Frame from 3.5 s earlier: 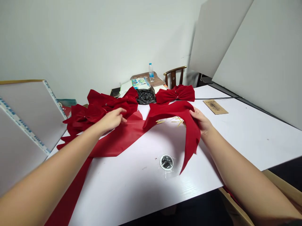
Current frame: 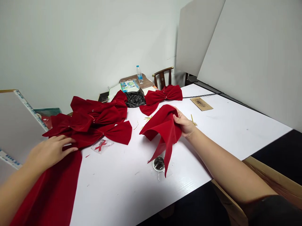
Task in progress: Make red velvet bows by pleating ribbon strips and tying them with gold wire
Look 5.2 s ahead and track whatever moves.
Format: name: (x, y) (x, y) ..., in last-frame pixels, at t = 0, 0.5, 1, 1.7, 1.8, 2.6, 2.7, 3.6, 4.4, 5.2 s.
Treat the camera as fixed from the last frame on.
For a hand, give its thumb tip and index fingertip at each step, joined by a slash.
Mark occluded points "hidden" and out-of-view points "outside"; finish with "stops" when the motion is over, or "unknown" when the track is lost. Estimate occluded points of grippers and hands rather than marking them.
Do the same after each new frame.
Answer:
red velvet ribbon strip: (164, 124) (163, 149) (169, 155) (139, 155) (138, 154) (125, 152) (123, 150) (121, 144) stops
left hand: (79, 145)/(75, 144) (141, 134)/(151, 133) (149, 137)/(154, 134) (102, 146)/(101, 143) (101, 148)/(98, 144) (97, 152)/(89, 147) (96, 151)/(89, 146) (87, 145)/(82, 147) (89, 149)/(81, 152) (88, 150)/(82, 152)
right hand: (171, 116)/(167, 108) (170, 137)/(165, 129) unknown

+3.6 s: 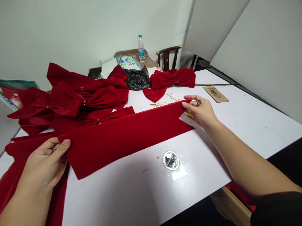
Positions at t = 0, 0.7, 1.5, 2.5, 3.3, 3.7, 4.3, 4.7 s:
red velvet ribbon strip: (125, 137) (124, 136) (125, 134) (124, 134) (90, 198) (159, 199) hidden hidden
left hand: (74, 137)/(67, 138) (78, 141)/(67, 144) (77, 142)/(68, 143) (76, 139)/(61, 146) unknown
right hand: (181, 104)/(185, 99) (184, 100)/(188, 105) (188, 98)/(189, 102) (189, 96)/(190, 102) (250, 113)/(217, 92) (191, 117)/(194, 120) unknown

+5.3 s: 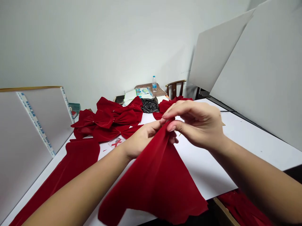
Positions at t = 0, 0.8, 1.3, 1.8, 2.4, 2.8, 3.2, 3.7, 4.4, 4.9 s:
red velvet ribbon strip: (158, 173) (153, 149) (147, 169) (150, 157) (159, 149) (161, 147) (160, 148) (161, 147) stops
left hand: (172, 127)/(173, 131) (155, 114)/(149, 119) unknown
right hand: (163, 127)/(163, 121) (188, 147)/(184, 136) (206, 145)/(214, 135) (201, 132)/(210, 132) (167, 160)/(165, 152) (170, 159)/(170, 156) (170, 157)/(171, 156) (171, 153)/(174, 156) (174, 151)/(175, 155) (171, 151)/(174, 156)

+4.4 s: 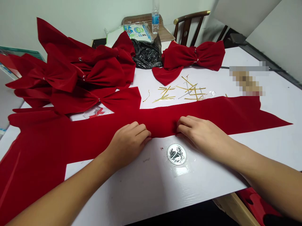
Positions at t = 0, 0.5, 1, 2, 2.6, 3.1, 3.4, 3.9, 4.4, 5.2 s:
right hand: (181, 131)/(182, 135) (178, 131)/(181, 137) (180, 133)/(181, 137) (179, 133)/(181, 136) (180, 132)/(181, 135) (180, 132)/(185, 136) (179, 130)/(180, 131) (176, 140)/(177, 135) (178, 135)/(177, 131) (179, 131)/(179, 134)

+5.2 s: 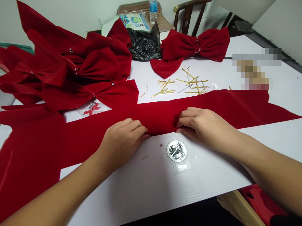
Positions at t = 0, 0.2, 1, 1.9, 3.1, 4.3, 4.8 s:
red velvet ribbon strip: (162, 117) (162, 117) (162, 117) (161, 119) (162, 121) (162, 124) (162, 124)
left hand: (147, 133)/(145, 133) (145, 131)/(142, 131) (144, 131)/(143, 129) (143, 132)/(140, 136) (146, 131)/(147, 134) (145, 131)/(146, 137) (144, 130)/(150, 131)
right hand: (178, 128)/(179, 130) (178, 126)/(180, 128) (178, 125)/(179, 129) (178, 127)/(188, 129) (180, 126)/(181, 130) (180, 125)/(188, 128) (178, 126)/(178, 128)

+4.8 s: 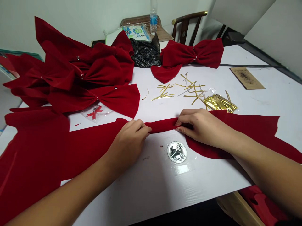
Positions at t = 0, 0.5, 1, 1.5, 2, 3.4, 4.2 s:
left hand: (145, 131)/(151, 132) (147, 132)/(149, 132) (147, 131)/(150, 131) (145, 129)/(142, 137) (145, 128)/(151, 126) (162, 126)/(163, 126) (159, 127)/(159, 131)
right hand: (179, 127)/(178, 129) (179, 126)/(179, 129) (178, 126)/(183, 130) (177, 125)/(187, 126) (175, 125)/(171, 125) (167, 127)/(165, 129) (169, 127)/(167, 131)

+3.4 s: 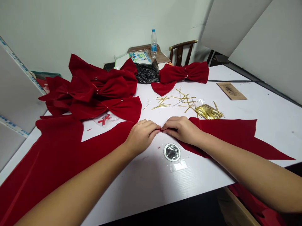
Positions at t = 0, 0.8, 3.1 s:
left hand: (159, 130)/(160, 130) (157, 130)/(157, 134) (99, 111)/(105, 107)

